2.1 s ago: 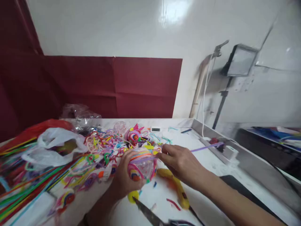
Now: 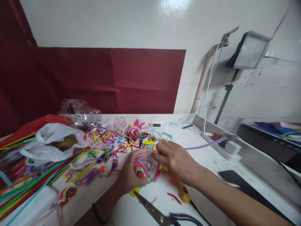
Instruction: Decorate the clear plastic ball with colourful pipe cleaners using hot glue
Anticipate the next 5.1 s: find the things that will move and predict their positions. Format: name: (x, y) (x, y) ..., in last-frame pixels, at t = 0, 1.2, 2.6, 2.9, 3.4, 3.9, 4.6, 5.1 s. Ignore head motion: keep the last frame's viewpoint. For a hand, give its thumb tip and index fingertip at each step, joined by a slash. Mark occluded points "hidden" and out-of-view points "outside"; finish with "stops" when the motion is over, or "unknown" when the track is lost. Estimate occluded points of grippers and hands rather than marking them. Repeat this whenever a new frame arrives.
clear plastic ball decorated with pipe cleaners: (147, 166) (143, 159) (141, 161) (146, 167) (151, 176) (151, 179) (154, 181) (151, 178)
yellow hot glue gun: (183, 189) (183, 189) (197, 166) (221, 166) (200, 167) (200, 169) (187, 171) (176, 172)
long purple pipe cleaner: (196, 148) (207, 170) stops
left hand: (145, 178)/(143, 153) (144, 168)/(139, 148) (139, 170)/(134, 148) (142, 180)/(138, 153) (147, 192)/(143, 160) (147, 196)/(140, 155) (154, 203)/(143, 153) (151, 205)/(139, 157)
right hand: (154, 158)/(154, 158) (213, 205)/(208, 209) (198, 167)/(199, 180) (208, 171)/(199, 170) (179, 175)/(178, 170) (178, 179)/(175, 169) (175, 174)/(174, 169) (172, 172)/(172, 168)

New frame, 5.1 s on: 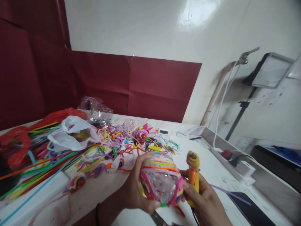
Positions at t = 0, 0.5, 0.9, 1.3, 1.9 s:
clear plastic ball decorated with pipe cleaners: (161, 180) (155, 171) (158, 175) (159, 177) (159, 178)
yellow hot glue gun: (193, 174) (223, 166) (209, 175) (197, 176) (197, 175)
left hand: (159, 206)/(150, 158) (152, 188)/(146, 153) (154, 194)/(149, 154) (152, 195)/(151, 154) (155, 200)/(150, 155)
right hand: (182, 178)/(181, 175) (221, 183)/(215, 186) (191, 182)/(189, 181) (179, 185)/(180, 195) (178, 183)/(179, 195)

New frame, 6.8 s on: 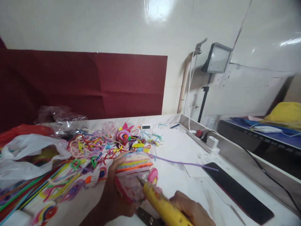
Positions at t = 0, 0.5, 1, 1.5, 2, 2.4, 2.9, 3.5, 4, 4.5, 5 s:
clear plastic ball decorated with pipe cleaners: (135, 177) (137, 180) (140, 183) (136, 180) (136, 181) (137, 181) (137, 182) (129, 173) (128, 171) (133, 176) (139, 180)
yellow hot glue gun: hidden (164, 211) (165, 213) (169, 213) (174, 208) (173, 208) (178, 212) (183, 180) (165, 170) (164, 171) (178, 179)
left hand: (138, 192)/(124, 158) (135, 199)/(125, 160) (137, 205)/(127, 161) (133, 196)/(124, 159) (134, 198)/(124, 162) (134, 199)/(126, 165) (137, 200)/(125, 166) (135, 189)/(117, 159) (134, 187)/(115, 157) (135, 192)/(119, 160) (142, 205)/(128, 164)

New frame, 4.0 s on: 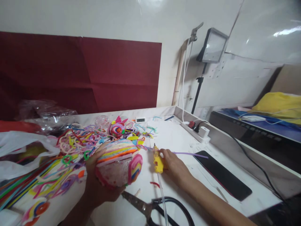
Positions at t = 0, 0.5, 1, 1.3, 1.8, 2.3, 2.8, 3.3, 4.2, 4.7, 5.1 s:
clear plastic ball decorated with pipe cleaners: (119, 164) (123, 169) (130, 172) (130, 172) (132, 174) (132, 179) (133, 179) (133, 179) (134, 170) (135, 169) (129, 164)
yellow hot glue gun: (158, 161) (156, 161) (164, 165) stops
left hand: (125, 179)/(103, 151) (127, 184)/(108, 154) (134, 194)/(117, 157) (134, 197)/(119, 160) (132, 207)/(119, 154) (121, 164)/(132, 154) (124, 169)/(131, 154) (125, 165)/(131, 155) (133, 199)/(128, 153) (137, 190)/(126, 153) (131, 178)/(121, 149)
right hand: (167, 167)/(158, 155) (158, 167)/(152, 153) (135, 187)/(139, 148) (136, 187)/(140, 150) (140, 184)/(143, 149) (143, 186)/(142, 155) (142, 186)/(142, 156) (143, 184)/(142, 156) (139, 172)/(142, 153) (137, 172)/(143, 156) (131, 173)/(139, 151)

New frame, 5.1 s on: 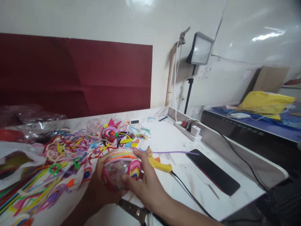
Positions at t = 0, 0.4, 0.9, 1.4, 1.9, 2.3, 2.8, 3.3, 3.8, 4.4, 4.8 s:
clear plastic ball decorated with pipe cleaners: (121, 169) (115, 163) (120, 166) (122, 167) (123, 168) (123, 169) (123, 170) (122, 169) (121, 168) stops
long purple pipe cleaner: (168, 152) (168, 152) (159, 147) (177, 126) (132, 146) (131, 152) (129, 156) (131, 156) (133, 156) (132, 158) (131, 156)
left hand: (124, 184)/(113, 154) (119, 177)/(104, 150) (122, 182)/(111, 152) (122, 183)/(112, 152) (123, 184)/(114, 152) (124, 185)/(115, 152) (122, 185)/(121, 154) (122, 184)/(122, 154) (121, 182)/(121, 156) (119, 181)/(119, 155) (119, 180)/(117, 156)
right hand: (122, 179)/(131, 155) (152, 145)/(149, 144) (163, 145)/(162, 145) (161, 132)/(162, 138) (141, 142)/(142, 147) (139, 149)/(139, 154) (137, 153)/(136, 158) (138, 153)/(137, 158) (137, 156)/(137, 159) (136, 156)/(135, 161) (133, 157)/(132, 161)

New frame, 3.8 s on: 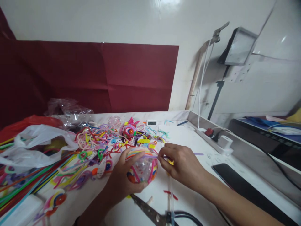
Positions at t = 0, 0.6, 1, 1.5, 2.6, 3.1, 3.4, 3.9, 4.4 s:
clear plastic ball decorated with pipe cleaners: (142, 166) (141, 165) (141, 164) (140, 164) (139, 164) (135, 160) (133, 158) (130, 156) (130, 156)
long purple pipe cleaner: (159, 157) (160, 158) (161, 156) (162, 154) (159, 154) (200, 136) (161, 154) (163, 152) (176, 157)
left hand: (141, 180)/(144, 154) (139, 179)/(142, 153) (139, 177)/(140, 153) (137, 176)/(138, 153) (138, 175)/(139, 157) (136, 168)/(134, 151) (136, 165)/(133, 149) stops
right hand: (161, 157)/(159, 161) (160, 158)/(157, 162) (157, 157)/(156, 161) (157, 155)/(158, 160) (156, 156)/(161, 158) (149, 153)/(148, 150) (148, 151)/(146, 155) (146, 148)/(139, 155) (152, 155)/(145, 154)

